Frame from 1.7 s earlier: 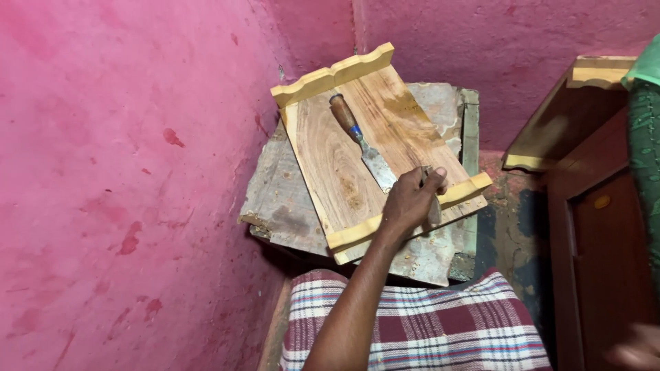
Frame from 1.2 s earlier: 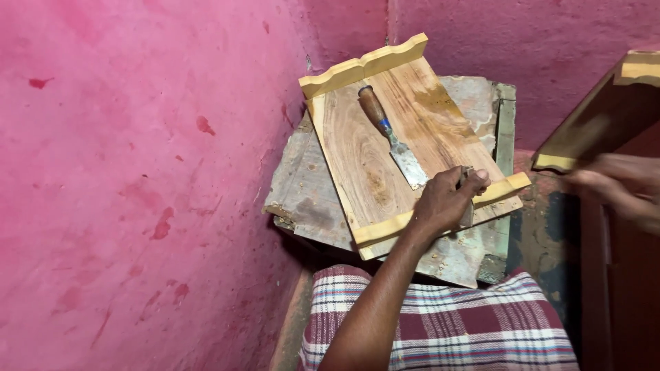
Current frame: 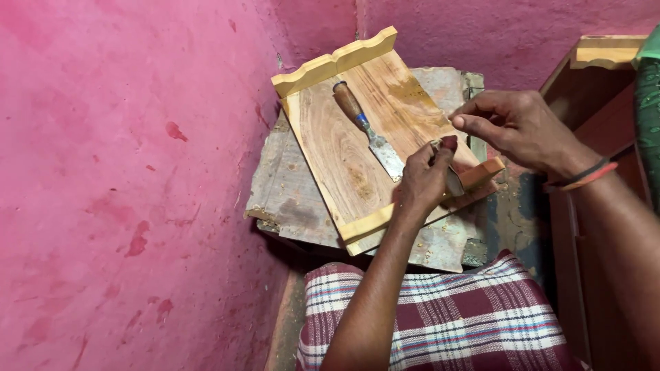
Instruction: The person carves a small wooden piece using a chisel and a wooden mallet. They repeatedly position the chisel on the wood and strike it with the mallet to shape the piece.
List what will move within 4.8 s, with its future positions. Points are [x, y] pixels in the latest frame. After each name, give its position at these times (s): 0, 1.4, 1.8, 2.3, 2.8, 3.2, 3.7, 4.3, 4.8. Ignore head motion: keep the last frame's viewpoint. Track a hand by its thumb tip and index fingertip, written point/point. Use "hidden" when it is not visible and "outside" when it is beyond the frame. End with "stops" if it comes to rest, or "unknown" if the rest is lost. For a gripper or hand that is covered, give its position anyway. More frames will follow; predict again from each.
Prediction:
folded brown sandpaper strip: [450, 173] [485, 170] [477, 179] [471, 180] [469, 176] [469, 185] [473, 179] [471, 184] [485, 178]
left hand: [451, 143]/[452, 152] [468, 194]/[461, 171] [465, 197]/[461, 172] [464, 200]/[459, 173] stops
right hand: [465, 128]/[461, 125] [490, 184]/[496, 173] [487, 191]/[493, 179] [481, 193]/[484, 181] [479, 192]/[482, 180] [478, 198]/[482, 185] [481, 195]/[483, 186] [478, 195]/[483, 185] [482, 194]/[490, 190]

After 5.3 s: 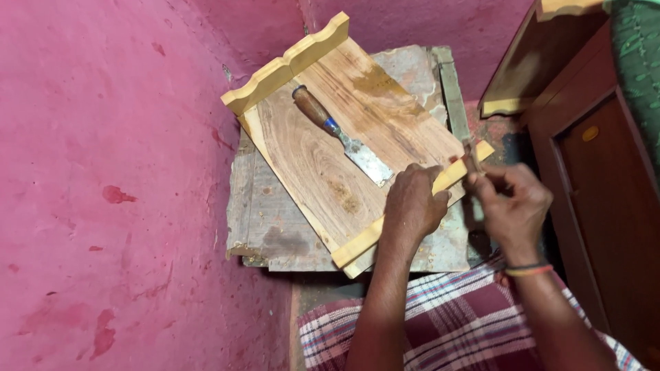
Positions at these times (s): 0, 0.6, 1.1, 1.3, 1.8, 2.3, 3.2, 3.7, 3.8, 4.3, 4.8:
folded brown sandpaper strip: [472, 165] [473, 163] [476, 149] [473, 167] [477, 152] [469, 172] [472, 164] [469, 158] [462, 173] [466, 173] [471, 163]
right hand: [474, 177]/[479, 175] [478, 174]/[484, 166] [486, 172]/[488, 166] [487, 175]/[487, 168] [486, 172]/[488, 165] [483, 181]/[483, 172] [484, 177]/[482, 166] [485, 175]/[480, 167] [481, 184]/[477, 175] [480, 182]/[479, 168] [486, 177]/[483, 163]

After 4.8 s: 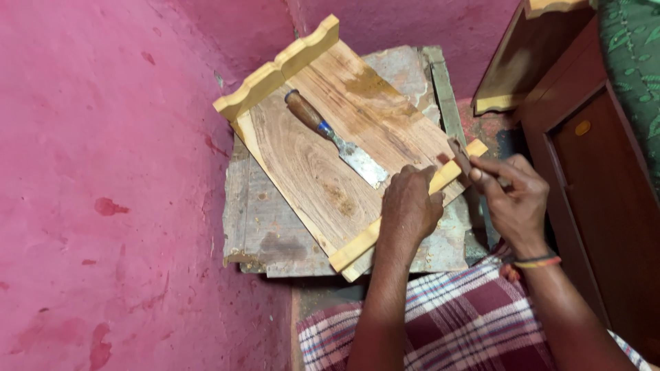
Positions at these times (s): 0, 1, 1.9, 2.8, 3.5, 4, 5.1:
folded brown sandpaper strip: [462, 162] [454, 172] [456, 162] [458, 156] [455, 183] [456, 177] [453, 183]
right hand: [478, 175]/[474, 162] [469, 185]/[466, 172] [475, 179]/[473, 164] [475, 171]/[472, 158] [469, 189]/[465, 176] stops

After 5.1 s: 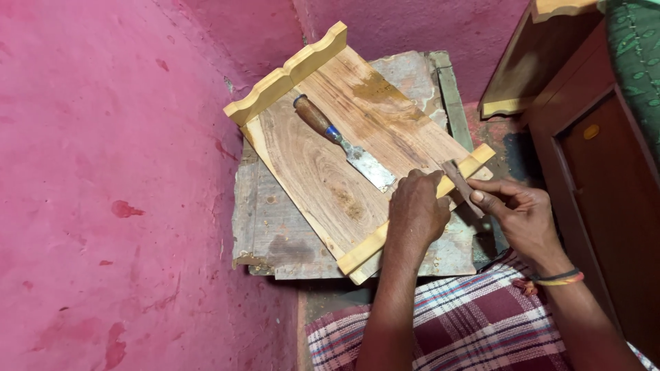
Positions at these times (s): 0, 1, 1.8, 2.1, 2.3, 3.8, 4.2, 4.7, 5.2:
folded brown sandpaper strip: [463, 189] [464, 191] [472, 159] [477, 172] [517, 154] [488, 163] [476, 175] [551, 148] [469, 165]
left hand: [449, 205]/[439, 173] [449, 207]/[441, 175] [449, 204]/[439, 173] [448, 205]/[439, 173] [449, 204]/[440, 173] [451, 203]/[442, 173] [448, 205]/[442, 171] [457, 226]/[463, 174] [458, 215]/[439, 175]
right hand: [477, 194]/[473, 179] [476, 197]/[471, 184] [483, 175]/[483, 164] [488, 186]/[489, 169] [512, 170]/[511, 159] [485, 179]/[489, 173] [485, 185]/[486, 181] [551, 160]/[548, 158] [487, 176]/[485, 168]

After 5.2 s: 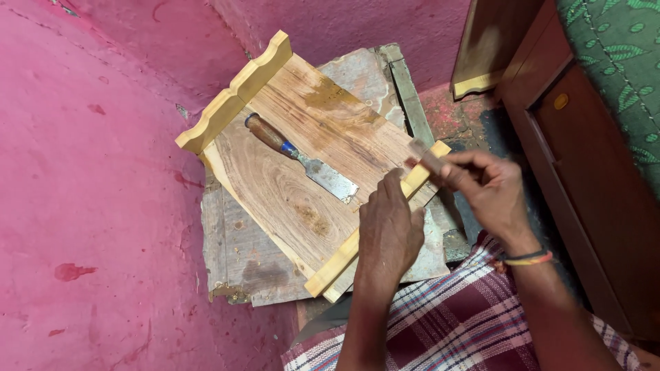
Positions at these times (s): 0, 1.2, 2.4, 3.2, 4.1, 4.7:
folded brown sandpaper strip: [429, 160] [416, 180] [412, 176] [403, 167] [401, 166] [398, 160]
left hand: [423, 214]/[399, 175] [418, 201]/[399, 176] stops
right hand: [448, 169]/[445, 161] [432, 188]/[430, 176] [430, 187]/[429, 174] [419, 177]/[420, 166] stops

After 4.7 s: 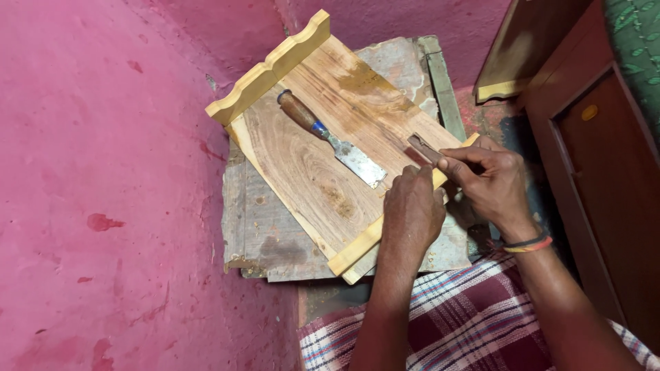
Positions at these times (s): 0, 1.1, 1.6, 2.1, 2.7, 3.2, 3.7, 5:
folded brown sandpaper strip: [427, 150] [430, 152] [429, 156] [425, 148] [435, 157] [434, 148] [439, 153] [440, 152]

